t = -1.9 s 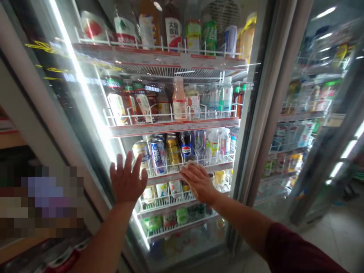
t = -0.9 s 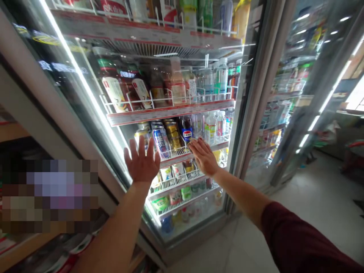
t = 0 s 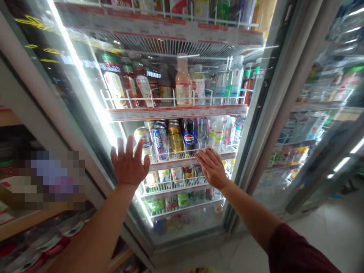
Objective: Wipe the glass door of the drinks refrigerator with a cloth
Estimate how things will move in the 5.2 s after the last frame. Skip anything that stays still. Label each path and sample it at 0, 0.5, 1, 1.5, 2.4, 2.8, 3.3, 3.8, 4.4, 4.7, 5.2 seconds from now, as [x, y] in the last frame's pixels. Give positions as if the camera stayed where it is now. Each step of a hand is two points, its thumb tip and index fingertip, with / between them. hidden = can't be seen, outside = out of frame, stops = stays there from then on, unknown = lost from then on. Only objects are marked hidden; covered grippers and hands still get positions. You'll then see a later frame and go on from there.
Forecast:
small pale wiping cloth: [204, 154] [212, 142] [203, 131] [203, 115] [176, 104] [176, 90] [161, 115] [175, 150] [224, 129] [210, 147] [223, 154]
right hand: [204, 162]/[199, 153] [211, 153]/[208, 143] [200, 146]/[197, 134] [198, 132]/[197, 114] [173, 122]/[164, 100] [169, 113]/[159, 88] [165, 132]/[150, 115] [181, 161]/[165, 155] [215, 143]/[213, 128] [209, 157]/[201, 148] [219, 164]/[213, 155]

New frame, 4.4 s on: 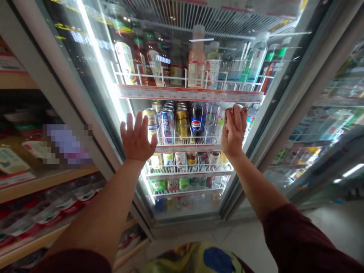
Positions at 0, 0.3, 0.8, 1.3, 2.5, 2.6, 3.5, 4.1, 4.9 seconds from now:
small pale wiping cloth: [235, 114] [217, 133] [230, 142] [245, 136] [187, 132] [193, 122] [164, 135] [164, 109] [186, 140]
left hand: [155, 135]/[146, 116] [155, 135]/[146, 116] [155, 135]/[146, 117] [155, 135]/[147, 117] [154, 135]/[145, 118] [154, 135]/[146, 118] [173, 154]/[173, 134] [174, 121]/[179, 106] [189, 146]/[200, 138]
right hand: [223, 129]/[224, 112] [215, 143]/[208, 133] [224, 151]/[219, 142] [234, 144]/[241, 132] [185, 145]/[176, 132] [189, 137]/[186, 121] [163, 153]/[162, 132] [208, 154]/[207, 143] [208, 154]/[206, 144]

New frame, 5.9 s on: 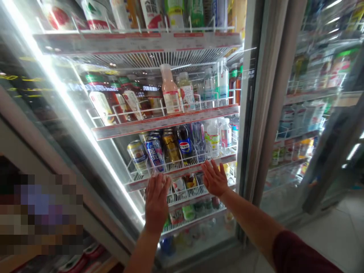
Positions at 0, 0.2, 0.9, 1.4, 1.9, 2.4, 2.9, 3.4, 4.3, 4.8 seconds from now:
small pale wiping cloth: [159, 182] [131, 165] [155, 188] [148, 192] [154, 192] [157, 189] [156, 186] [152, 186] [151, 190] [151, 193]
left hand: [161, 188]/[169, 175] [142, 175]/[146, 161] [157, 192]/[164, 181] [153, 197]/[160, 184] [155, 198]/[163, 186] [160, 193]/[170, 182] [159, 190]/[168, 179] [158, 190]/[162, 178] [152, 194]/[158, 182] [153, 197]/[159, 187]

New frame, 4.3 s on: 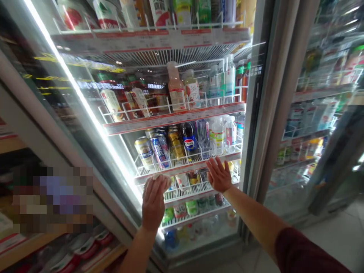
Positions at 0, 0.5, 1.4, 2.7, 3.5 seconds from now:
small pale wiping cloth: [158, 184] [158, 188] [157, 180] [181, 170] [171, 183]
left hand: [159, 188]/[164, 177] [159, 192]/[165, 181] [162, 184]/[166, 173] [183, 178]/[190, 169] [177, 187]/[183, 180]

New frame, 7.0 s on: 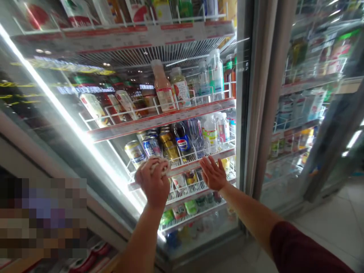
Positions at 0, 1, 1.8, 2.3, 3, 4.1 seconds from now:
small pale wiping cloth: [155, 168] [176, 166] [166, 190] [150, 197] [120, 196] [144, 189]
left hand: [162, 173]/[168, 168] [183, 171]/[189, 169] [171, 189]/[176, 186] [155, 197]/[160, 194] [129, 193]/[130, 193] [154, 187]/[157, 185]

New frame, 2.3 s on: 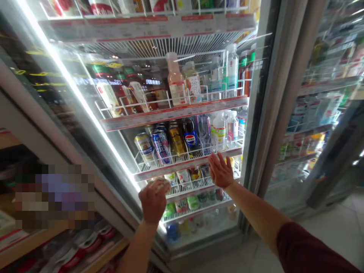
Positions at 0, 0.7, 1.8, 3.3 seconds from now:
small pale wiping cloth: [158, 187] [129, 184] [152, 179] [192, 170]
left hand: [163, 187]/[167, 185] [137, 182]/[138, 182] [161, 178]/[165, 177] [198, 170]/[203, 169]

